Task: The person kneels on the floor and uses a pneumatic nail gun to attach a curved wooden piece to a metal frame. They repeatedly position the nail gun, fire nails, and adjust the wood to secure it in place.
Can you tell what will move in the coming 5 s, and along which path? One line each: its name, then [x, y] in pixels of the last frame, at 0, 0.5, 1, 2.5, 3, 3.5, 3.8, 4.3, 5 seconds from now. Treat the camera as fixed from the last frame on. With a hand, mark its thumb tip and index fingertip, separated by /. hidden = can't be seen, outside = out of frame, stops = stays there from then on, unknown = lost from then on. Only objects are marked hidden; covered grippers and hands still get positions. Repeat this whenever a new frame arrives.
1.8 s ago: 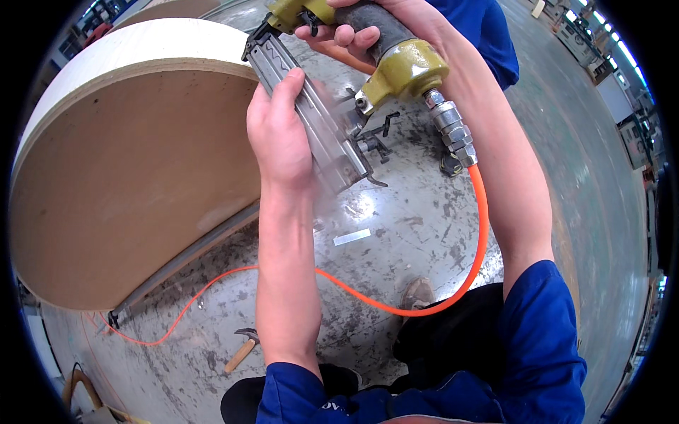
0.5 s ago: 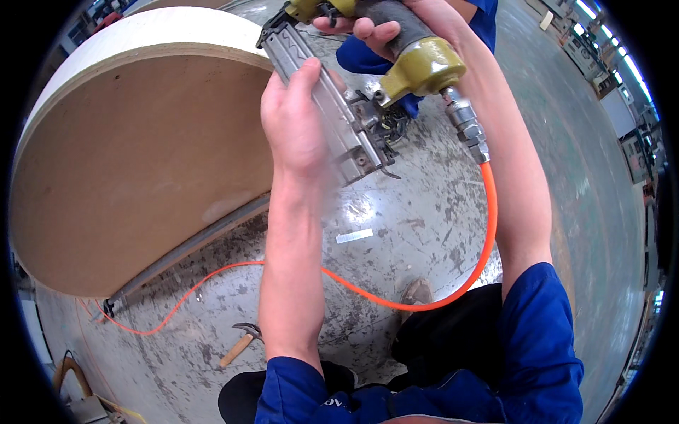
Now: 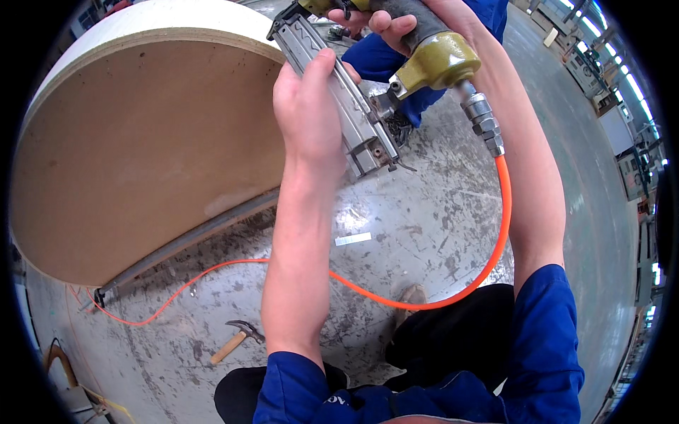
yellow-green pneumatic nail gun: [393, 48] [389, 44] [382, 33] [371, 11] [364, 20] [393, 69] [374, 174] [345, 213] [412, 226]
left hand: [325, 53]/[335, 51] [318, 47]/[329, 44] [302, 40]/[321, 41] [282, 24]/[309, 26] [285, 30]/[310, 33] [345, 82]/[342, 76] [285, 231]/[283, 221] [326, 297]/[323, 277] [323, 275]/[319, 266]
right hand: outside/[343, 2] outside outside outside outside [396, 23]/[360, 30] [376, 167]/[365, 161] [352, 206]/[338, 199] [413, 228]/[405, 213]

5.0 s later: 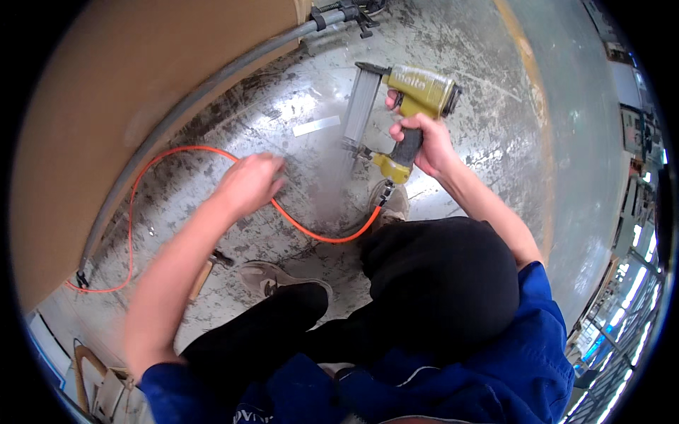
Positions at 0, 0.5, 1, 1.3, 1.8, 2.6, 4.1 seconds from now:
yellow-green pneumatic nail gun: [403, 114] [274, 209] [439, 136] [456, 135] [445, 135] [463, 131] [415, 129]
claw hammer with wooden handle: [207, 271] [207, 271] [207, 271] [207, 271] [207, 271] hidden [142, 161]
silver strip of nails: [316, 126] [297, 128] [276, 131] [329, 110] hidden hidden hidden
left hand: [281, 183]/[275, 172] [313, 164]/[306, 154] [258, 157]/[260, 156] [305, 138]/[300, 135] [322, 148]/[324, 133] [299, 174]/[313, 187] [141, 212]/[129, 167]
right hand: [405, 119]/[393, 96] [330, 195]/[310, 175] [370, 125]/[358, 111] [371, 129]/[359, 116] [371, 127]/[359, 116] [396, 107]/[383, 96] [391, 133]/[393, 142]

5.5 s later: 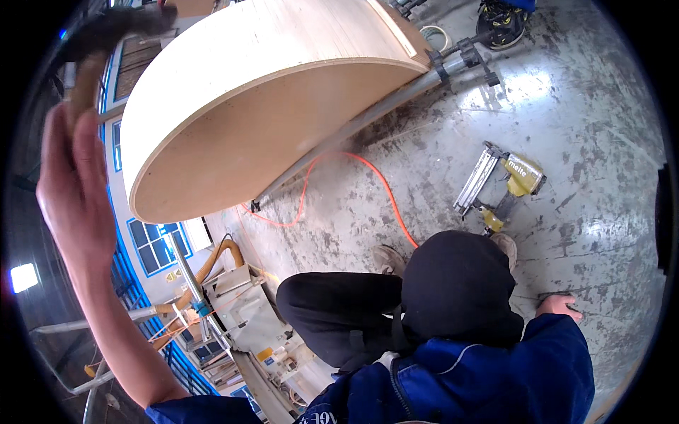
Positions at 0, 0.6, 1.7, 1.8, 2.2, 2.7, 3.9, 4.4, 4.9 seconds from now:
claw hammer with wooden handle: [93, 64] [175, 70] [140, 95] [91, 84] [69, 106] [82, 161] [167, 75] [247, 31] [238, 155]
left hand: [96, 131]/[95, 117] [164, 92]/[152, 100] [134, 123]/[130, 131] [94, 121]/[94, 117] [82, 141]/[84, 142] [94, 182]/[94, 187] [161, 104]/[150, 109] [245, 56]/[228, 55] [207, 102]/[209, 55]

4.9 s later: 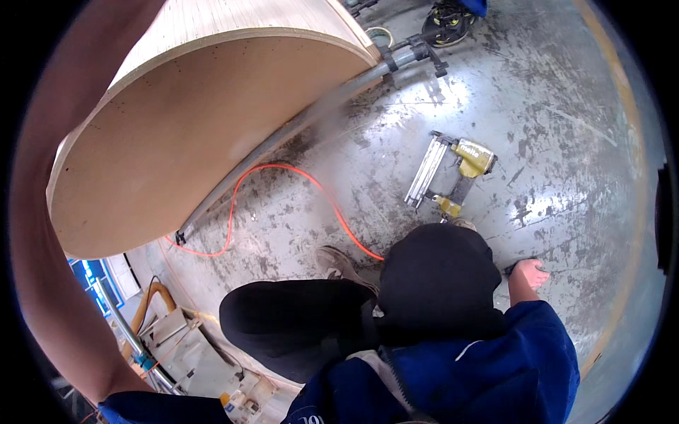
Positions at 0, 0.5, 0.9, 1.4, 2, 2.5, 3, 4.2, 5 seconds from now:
yellow-green pneumatic nail gun: [458, 173] [458, 173] [456, 175] [430, 187] [324, 138] [122, 182] [55, 156] [58, 102] [58, 106]
claw hammer with wooden handle: [291, 117] [289, 200] [295, 241] [297, 235] [296, 229] [279, 249] stops
left hand: outside [299, 207]/[290, 197] [304, 250]/[304, 252] [304, 244]/[303, 240] [301, 236]/[299, 228] [284, 213]/[282, 202] [76, 147]/[92, 109] [80, 119]/[99, 88] [70, 132]/[85, 91]
right hand: [540, 260]/[545, 271] [485, 181]/[487, 183] [466, 180]/[465, 178] [444, 172]/[445, 178] [382, 115]/[393, 79] [113, 122]/[155, 68] unknown

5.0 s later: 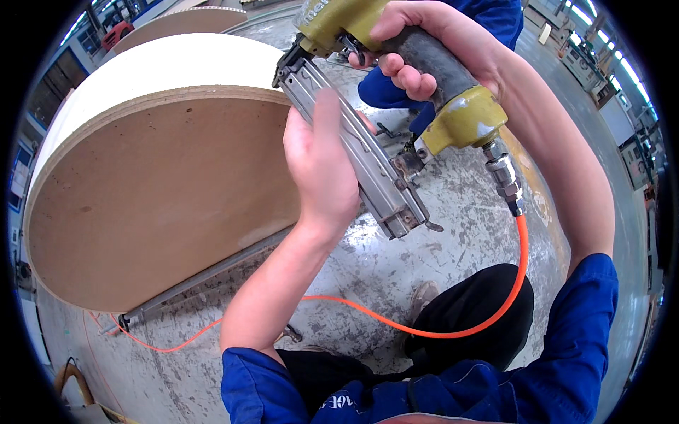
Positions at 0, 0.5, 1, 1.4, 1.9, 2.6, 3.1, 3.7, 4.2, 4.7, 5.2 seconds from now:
yellow-green pneumatic nail gun: [393, 83] [390, 84] [398, 84] [382, 79] [358, 60] [348, 52] [371, 64] [378, 65] [385, 69] [417, 201] [421, 241]
claw hammer with wooden handle: [289, 334] [289, 334] [289, 334] [289, 334] [289, 334] [289, 334] [289, 334] [289, 334] [289, 334] [274, 333] [279, 337]
left hand: [322, 87]/[346, 84] [322, 89]/[340, 91] [325, 88]/[348, 95] [300, 77]/[326, 82] [278, 75]/[309, 71] [264, 70]/[293, 68] [295, 79]/[327, 74] [303, 77]/[336, 79] [314, 78]/[343, 94] [279, 341]/[259, 326] [281, 346]/[276, 339]
right hand: [376, 29]/[373, 51] [377, 31]/[369, 56] [390, 30]/[365, 59] [372, 8]/[352, 39] outside/[334, 16] outside/[320, 12] outside/[343, 34] [356, 3]/[357, 32] [364, 8]/[363, 31] [432, 220]/[434, 218] [425, 251]/[428, 248]

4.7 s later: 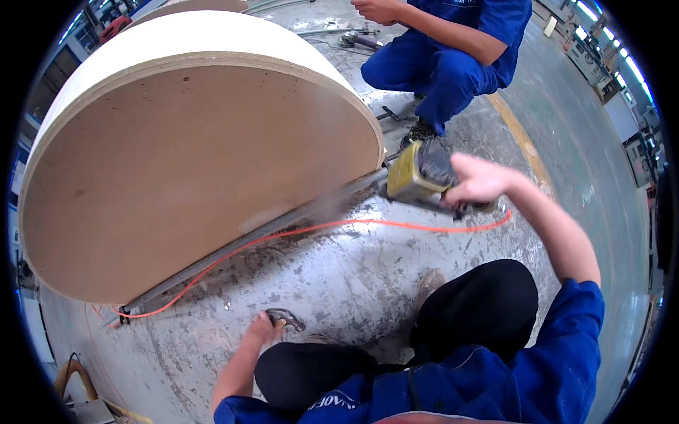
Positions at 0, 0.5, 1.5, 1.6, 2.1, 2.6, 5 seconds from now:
yellow-green pneumatic nail gun: [430, 182] [430, 227] [358, 257] [359, 256] [356, 260] [355, 259] [366, 262]
claw hammer with wooden handle: [278, 322] [281, 327] [156, 13] hidden [214, 12] outside hidden
left hand: [282, 330]/[262, 314] [285, 335]/[279, 328] [141, 28]/outside unknown
right hand: [446, 202]/[448, 200] [434, 237]/[437, 234] [377, 260]/[375, 256] [376, 260]/[375, 256] [374, 264]/[373, 259] [375, 259]/[372, 256] [382, 269]/[382, 262]

